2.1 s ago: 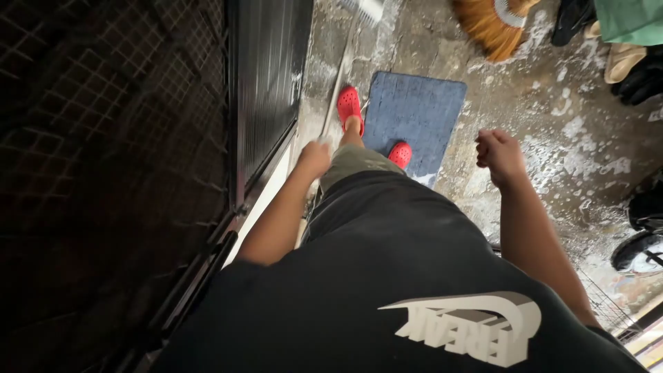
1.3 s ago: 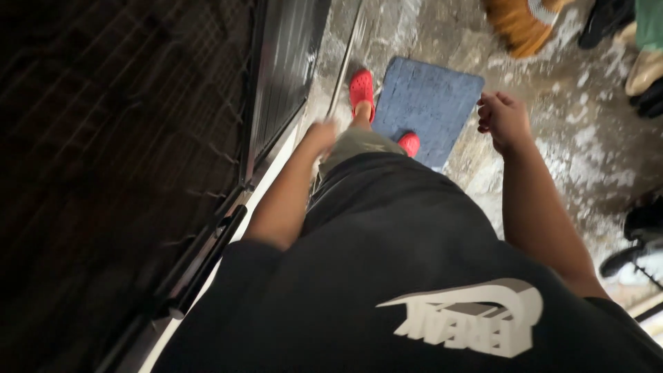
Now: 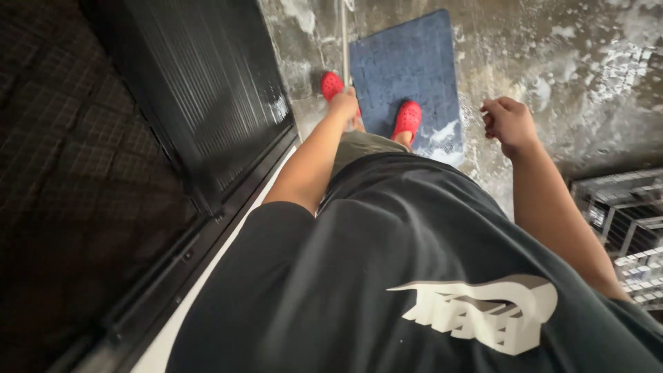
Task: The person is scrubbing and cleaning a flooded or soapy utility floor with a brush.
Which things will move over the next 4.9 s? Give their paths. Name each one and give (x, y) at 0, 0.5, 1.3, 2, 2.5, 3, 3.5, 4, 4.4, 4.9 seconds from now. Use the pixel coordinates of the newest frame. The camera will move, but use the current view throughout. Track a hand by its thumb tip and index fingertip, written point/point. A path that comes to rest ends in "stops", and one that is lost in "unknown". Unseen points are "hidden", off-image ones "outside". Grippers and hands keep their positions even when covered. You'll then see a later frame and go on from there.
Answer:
long-handled white scrub brush: (345, 41) (494, 91) (507, 116) outside (513, 98) (569, 85) outside outside outside (649, 41)
left hand: (352, 87)/(356, 110) (512, 128)/(508, 150) (543, 52)/(529, 56) outside outside outside outside outside outside outside
right hand: (487, 102)/(483, 112) (539, 136)/(505, 150) (467, 201)/(471, 191) (613, 40)/(588, 59) (470, 179)/(456, 191) (503, 146)/(511, 141) outside outside outside (567, 72)/(538, 74)

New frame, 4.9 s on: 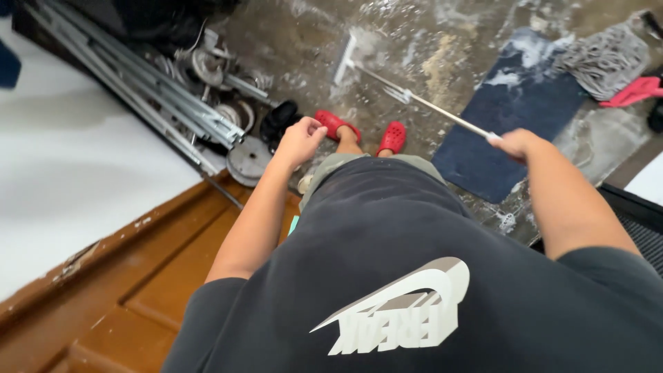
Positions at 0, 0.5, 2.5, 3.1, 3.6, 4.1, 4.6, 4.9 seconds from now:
long-handled white scrub brush: (410, 96) (529, 176) hidden hidden outside outside outside outside
left hand: (324, 128)/(317, 124) (421, 131)/(409, 123) outside outside outside outside outside outside
right hand: (488, 140)/(507, 158) (596, 247)/(616, 274) unknown

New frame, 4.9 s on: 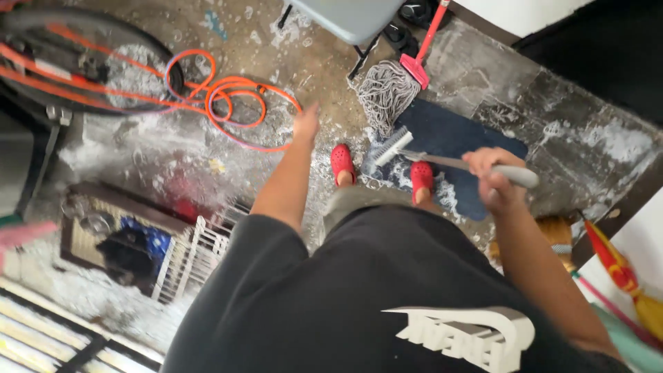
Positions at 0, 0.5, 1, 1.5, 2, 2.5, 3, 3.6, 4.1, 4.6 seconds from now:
long-handled white scrub brush: (440, 161) (390, 182) (380, 230) (402, 288) (353, 334) (385, 203) (290, 202) (228, 202) (127, 208) (139, 126)
left hand: (317, 104)/(317, 107) (353, 276)/(354, 276) (384, 318)/(379, 314) (411, 367)/(410, 365) outside (375, 317)/(372, 314) (302, 317)/(301, 313) (206, 292)/(207, 288) (155, 258)/(160, 257) (112, 218)/(115, 217)
right hand: (494, 177)/(483, 175) (474, 136)/(475, 136) (439, 234)/(435, 226) (466, 267)/(457, 256) (382, 295)/(378, 287) (473, 185)/(464, 174) (351, 183)/(346, 177) (276, 181)/(273, 171) (152, 170)/(154, 166) (162, 78)/(165, 74)

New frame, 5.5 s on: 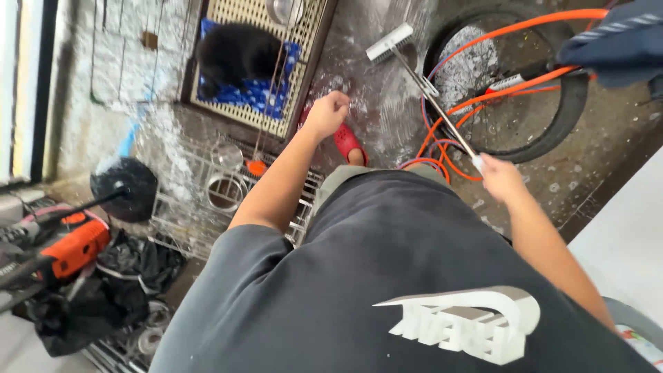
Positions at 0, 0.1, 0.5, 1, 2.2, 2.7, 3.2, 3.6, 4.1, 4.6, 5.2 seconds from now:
long-handled white scrub brush: (430, 95) (427, 72) outside outside outside outside outside outside outside outside outside
brown wire pet cage with cream floor and pink cloth: (243, 62) (243, 62) (243, 62) (243, 62) (243, 62) (243, 62) (243, 62) (243, 62) outside outside (272, 23)
left hand: (345, 109)/(345, 102) (348, 85)/(348, 78) (319, 65)/(318, 63) outside outside outside outside outside outside outside outside
right hand: (479, 168)/(478, 158) (471, 141)/(472, 133) (480, 65)/(479, 58) outside outside outside outside outside outside outside outside

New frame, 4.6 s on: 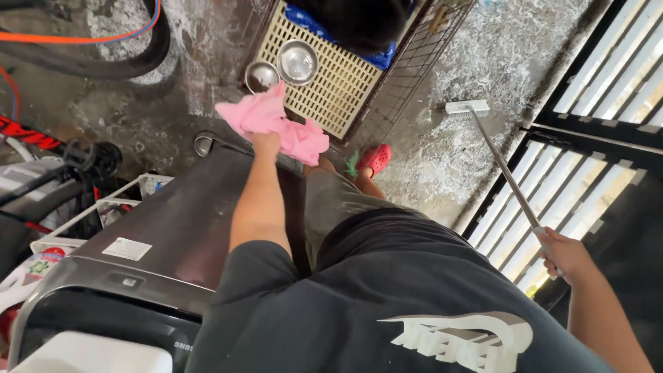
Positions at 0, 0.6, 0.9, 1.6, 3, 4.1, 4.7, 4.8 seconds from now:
long-handled white scrub brush: (502, 166) (484, 151) (526, 131) (620, 39) (575, 32) (537, 50) (571, 76) (572, 83)
brown wire pet cage with cream floor and pink cloth: (331, 67) (313, 42) (313, 25) (310, 12) (336, 46) (359, 19) outside outside
left hand: (274, 133)/(270, 130) (208, 74)/(189, 75) (230, 55)/(185, 59) outside (254, 126)/(235, 146) (229, 13)/(233, 23) (478, 123)/(491, 101) (470, 121)/(483, 107)
right hand: (542, 235)/(542, 229) (514, 226)/(516, 225) (553, 214)/(551, 212) (662, 111)/(653, 112) (640, 78)/(642, 84) (561, 130)/(566, 127) (571, 160)/(567, 157) (572, 163)/(568, 159)

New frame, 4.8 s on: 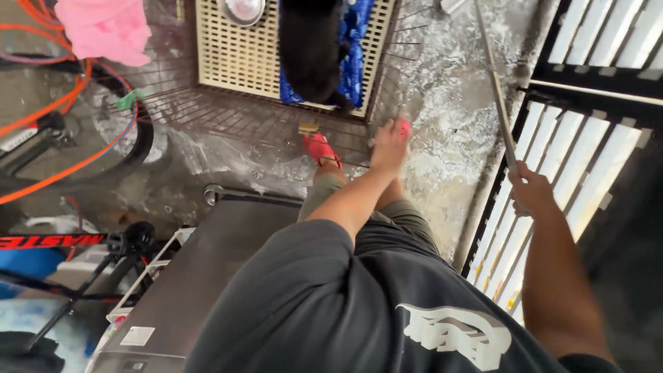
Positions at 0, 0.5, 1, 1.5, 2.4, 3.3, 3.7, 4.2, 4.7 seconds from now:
long-handled white scrub brush: (495, 83) (506, 86) (508, 95) (490, 171) (482, 85) (433, 236) (501, 154) (522, 169) outside
brown wire pet cage with cream floor and pink cloth: (285, 52) (298, 60) (305, 60) (334, 36) (296, 24) stops
left hand: (403, 145)/(410, 129) (402, 135)/(411, 123) (419, 99)/(437, 88) (421, 131)/(437, 116) (401, 174)/(407, 158) (396, 175)/(405, 169) (431, 180)/(436, 172) (544, 178)/(551, 169) (542, 63)/(544, 53)
right hand: (511, 174)/(514, 165) (519, 181)/(522, 169) (523, 182)/(526, 171) (510, 279)/(504, 270) (483, 163)/(481, 147) (416, 318)/(413, 317) (484, 236)/(483, 233) (532, 260)/(529, 249) (580, 80)/(580, 68)

